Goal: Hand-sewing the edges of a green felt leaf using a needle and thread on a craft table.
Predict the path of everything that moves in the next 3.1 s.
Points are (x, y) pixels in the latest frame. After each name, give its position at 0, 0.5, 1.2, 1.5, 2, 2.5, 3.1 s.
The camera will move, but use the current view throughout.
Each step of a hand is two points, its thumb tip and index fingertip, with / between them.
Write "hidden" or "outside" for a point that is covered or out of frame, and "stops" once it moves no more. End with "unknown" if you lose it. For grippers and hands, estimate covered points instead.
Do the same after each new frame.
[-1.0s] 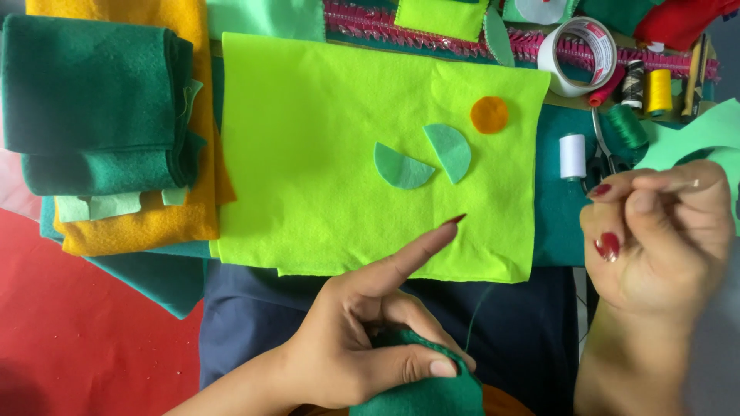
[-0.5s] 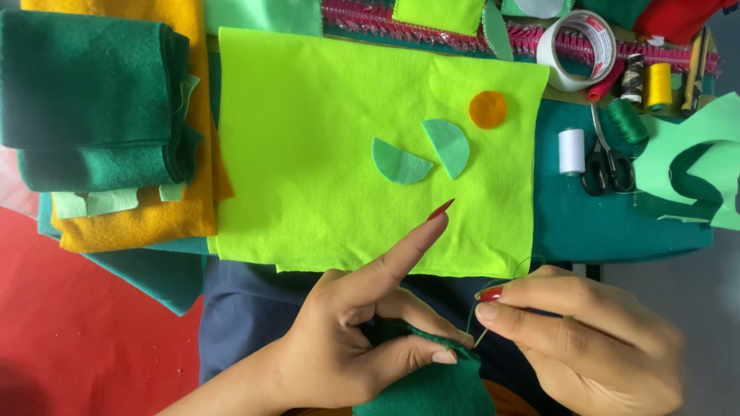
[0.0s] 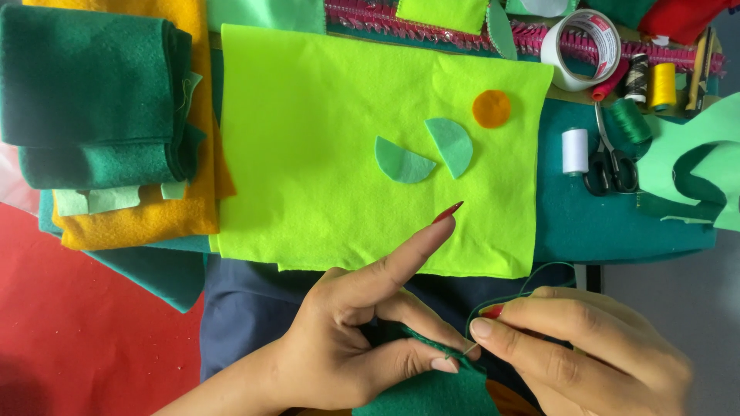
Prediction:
dark green felt leaf: (428, 384) (439, 379) (441, 377) (438, 370) (436, 321) (446, 328) (436, 347)
sewing needle with green thread: (472, 348) (466, 345) (481, 327) (701, 332) (465, 309) (456, 323) (474, 311)
left hand: (450, 368)/(444, 220) (449, 359)/(438, 223) (452, 360)/(434, 228) (450, 338)/(432, 227) (430, 288)/(429, 245) (448, 299)/(438, 264) (446, 311)/(414, 228)
right hand: (500, 326)/(474, 329) (485, 324)/(469, 329) (512, 300)/(489, 302) (634, 333)/(626, 332) (474, 326)/(472, 325) (461, 336)/(460, 342) (479, 321)/(479, 322)

